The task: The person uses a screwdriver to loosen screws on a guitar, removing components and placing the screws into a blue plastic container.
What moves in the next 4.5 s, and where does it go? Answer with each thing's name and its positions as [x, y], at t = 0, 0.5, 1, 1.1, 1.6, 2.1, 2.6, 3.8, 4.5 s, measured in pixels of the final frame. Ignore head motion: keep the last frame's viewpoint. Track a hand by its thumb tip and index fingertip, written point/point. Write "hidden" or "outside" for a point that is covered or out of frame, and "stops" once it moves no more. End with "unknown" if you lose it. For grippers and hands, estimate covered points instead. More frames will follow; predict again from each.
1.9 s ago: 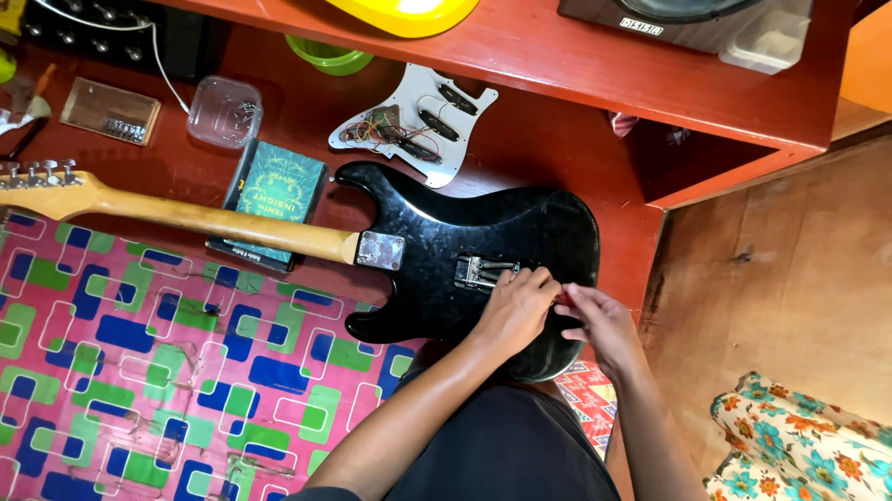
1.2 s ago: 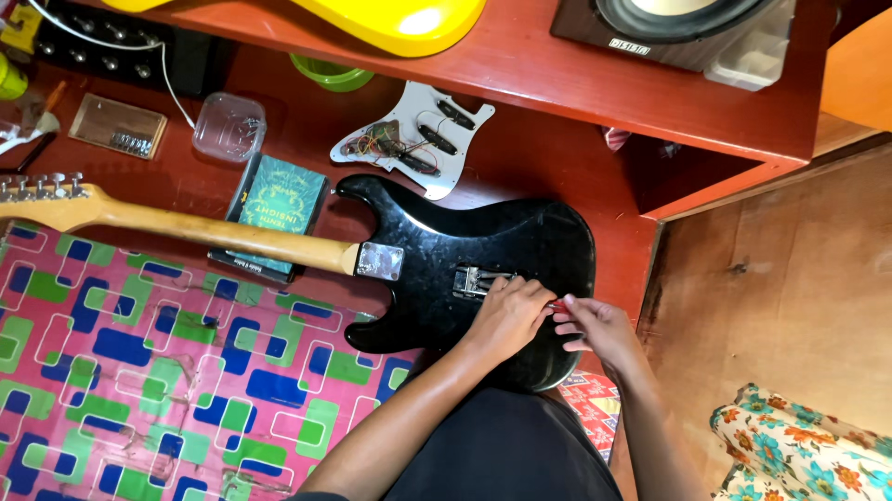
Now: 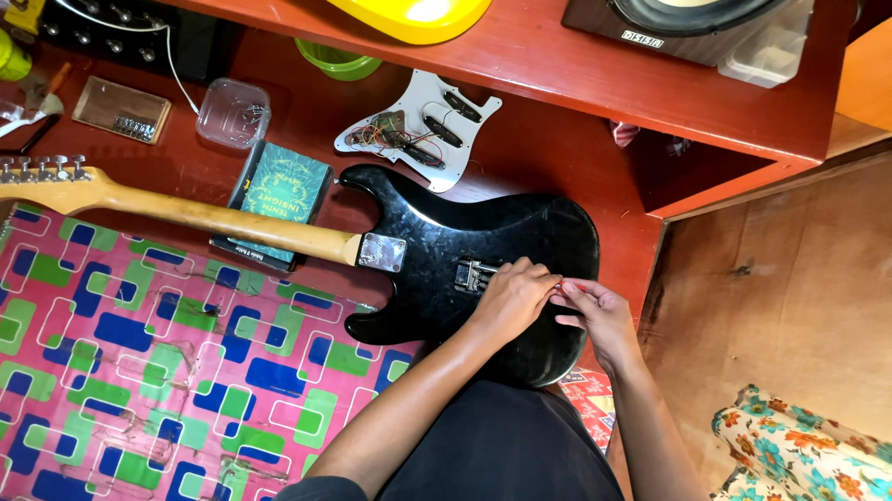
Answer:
red-handled screwdriver: [559, 288] [558, 288] [558, 285] [560, 283] [564, 280] [562, 282] [570, 277] [469, 267] [500, 272]
metal tremolo springs: [484, 273] [484, 273] [484, 273] [484, 273] [484, 273] [484, 273] [484, 273] [503, 284] [552, 286]
left hand: [554, 292]/[552, 291] [553, 291]/[559, 284] [554, 290]/[558, 282] [553, 286]/[554, 286] [556, 284]/[552, 284] [555, 289]/[554, 281] [561, 277]/[561, 271] [471, 279]/[470, 271] [488, 280]/[487, 277]
right hand: [567, 283]/[563, 279] [566, 282]/[563, 279] [565, 277]/[562, 278] [565, 274]/[562, 279] [571, 268]/[564, 283] [570, 276]/[572, 269] [578, 281]/[580, 261] [504, 294]/[506, 280] [546, 293]/[542, 278]

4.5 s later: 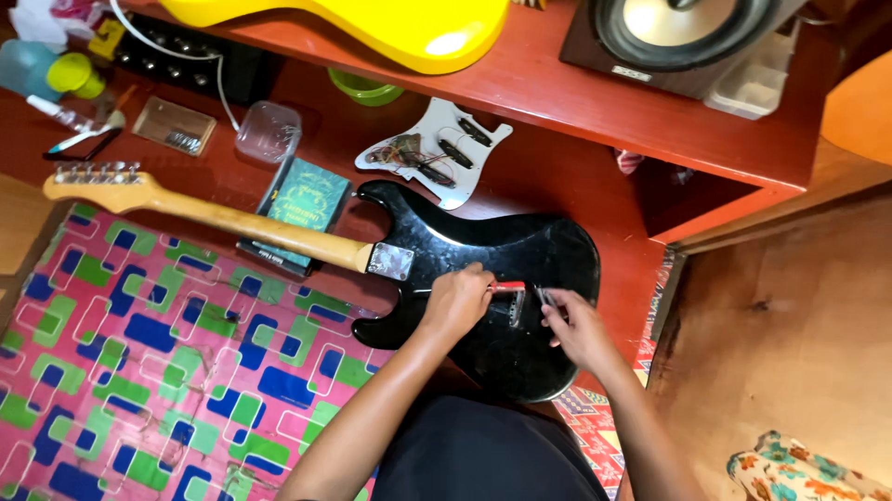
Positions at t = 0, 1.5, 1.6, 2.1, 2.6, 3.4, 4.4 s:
red-handled screwdriver: [502, 287] [416, 260] [383, 247] [97, 128] [32, 98] [164, 121] [252, 119]
gray metal tremolo block: hidden [445, 276] [404, 259] [191, 163] [137, 148] hidden [174, 166]
metal tremolo springs: [545, 298] [476, 295] [438, 276] [225, 170] [161, 146] hidden hidden
left hand: [489, 293]/[488, 290] [410, 266]/[414, 266] [380, 260]/[385, 261] [96, 138]/[103, 132] [22, 105]/[39, 107] [152, 126]/[167, 130] [241, 123]/[247, 128]
right hand: [545, 310]/[542, 295] [469, 281]/[465, 299] [428, 268]/[429, 290] [210, 166]/[213, 175] [139, 144]/[162, 155] [218, 167]/[236, 176] [284, 142]/[296, 146]

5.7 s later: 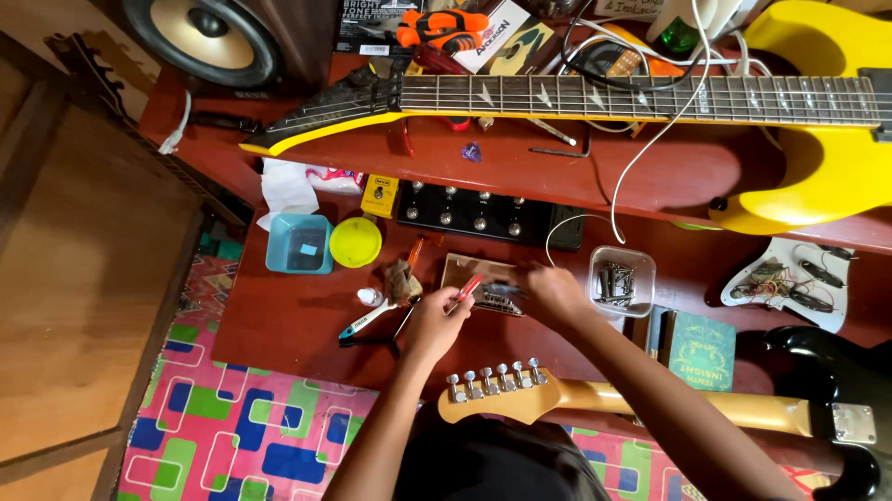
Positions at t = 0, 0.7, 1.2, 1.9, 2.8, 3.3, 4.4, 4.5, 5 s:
red-handled screwdriver: [466, 291] [479, 276] [482, 274] [436, 312] [239, 316] [385, 432] outside outside outside
black electric guitar: [864, 417] [864, 417] [864, 417] [864, 417] [864, 417] [864, 417] [864, 417] [843, 413] [818, 411]
clear plastic container of screws: [622, 281] [622, 281] [622, 281] [562, 309] [292, 314] [285, 309] stops
left hand: [472, 303]/[470, 302] [487, 286]/[482, 279] [490, 286]/[479, 279] [446, 325]/[443, 326] [247, 323]/[248, 334] [359, 447]/[382, 427] [818, 485]/[814, 445] [788, 454]/[778, 403] [787, 432]/[784, 392]
right hand: [513, 303]/[526, 295] [519, 282]/[516, 286] [647, 270]/[660, 278] [598, 303]/[599, 288] [301, 306]/[315, 303] [391, 468]/[391, 430] outside outside outside/[821, 476]

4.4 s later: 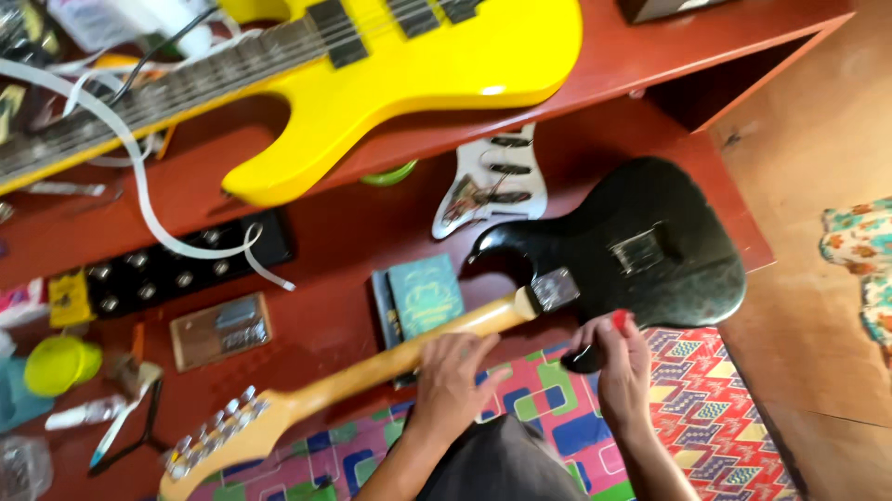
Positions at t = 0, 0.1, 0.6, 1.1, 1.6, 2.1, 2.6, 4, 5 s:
red-handled screwdriver: [617, 321] [600, 319] [572, 369] [613, 343] [571, 308] [363, 357] [335, 369] [271, 387] [284, 384]
black electric guitar: [599, 271] [593, 275] [580, 285] [600, 258] [631, 239] [605, 249] [601, 249] [573, 259] [573, 259]
left hand: [507, 372]/[494, 338] [499, 353]/[476, 312] [505, 330]/[489, 296] [543, 306]/[524, 275] [465, 351]/[474, 331] [306, 397]/[308, 390] [311, 385]/[302, 373] [276, 394]/[257, 372] [277, 397]/[266, 381]
right hand: [601, 320]/[583, 342] [588, 326]/[579, 340] [586, 362]/[568, 345] [608, 355]/[615, 329] [541, 303]/[523, 316] [331, 346]/[337, 382] [305, 355]/[319, 395] [292, 385]/[283, 362] [302, 389]/[300, 372]

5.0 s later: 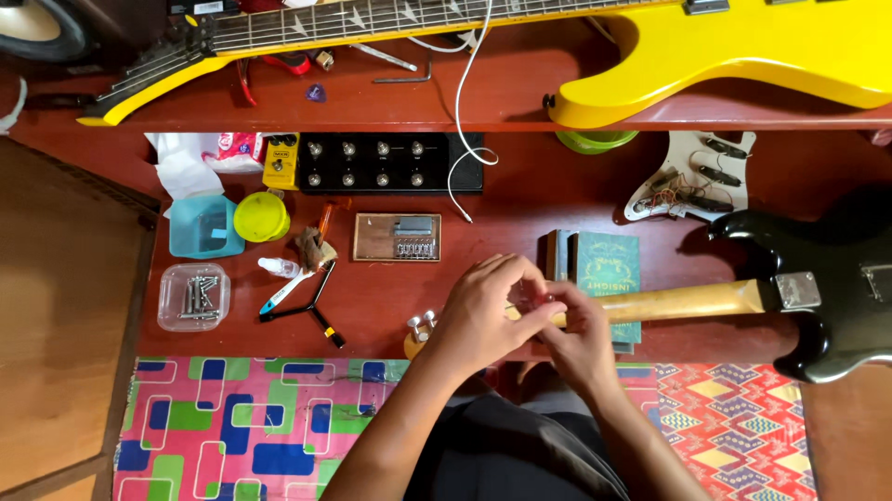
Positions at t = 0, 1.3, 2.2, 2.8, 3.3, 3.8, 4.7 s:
red-handled screwdriver: [535, 299] [550, 280] [524, 275] [532, 283] [544, 285] [526, 289] [565, 293]
left hand: [557, 306]/[550, 287] [573, 286]/[564, 271] [542, 279]/[546, 266] [551, 289]/[549, 267] [561, 294]/[561, 272] [551, 304]/[543, 273] [578, 303]/[575, 280]
right hand: [525, 311]/[529, 295] [541, 293]/[537, 273] [526, 293]/[530, 265] [528, 302]/[531, 280] [538, 299]/[540, 282] [528, 298]/[531, 271] [552, 303]/[555, 286]

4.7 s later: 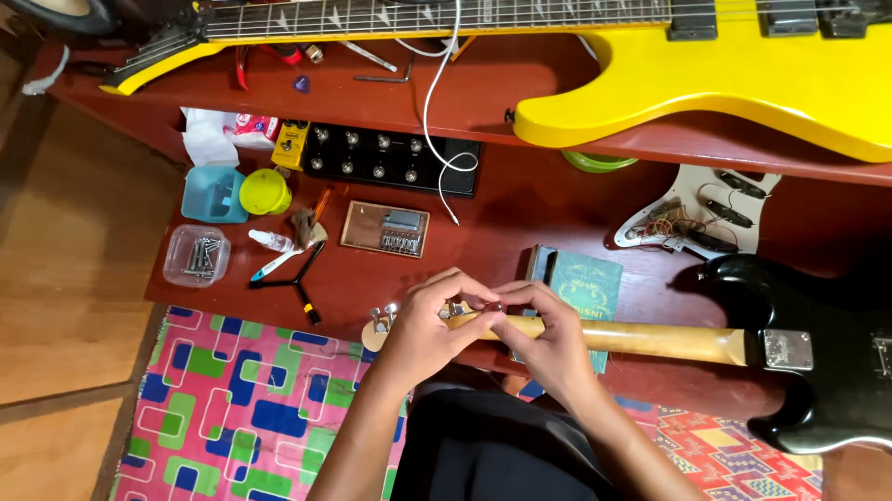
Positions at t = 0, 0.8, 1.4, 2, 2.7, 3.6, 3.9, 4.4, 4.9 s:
red-handled screwdriver: [492, 308] [483, 310] [475, 310] [471, 294] [468, 296] [475, 296] [481, 298] [474, 295] [481, 297]
left hand: [497, 319]/[498, 296] [495, 320]/[491, 300] [490, 322]/[488, 302] [476, 307]/[472, 286] [475, 305]/[481, 287] [481, 301]/[472, 287] [459, 302]/[469, 282] [455, 317]/[459, 313] [460, 317]/[460, 314]
right hand: [482, 316]/[490, 300] [484, 317]/[482, 304] [476, 319]/[479, 304] [474, 312]/[480, 288] [473, 313]/[478, 283] [475, 309]/[476, 287] [471, 305]/[480, 279] [464, 304]/[471, 275] [474, 305]/[476, 279]

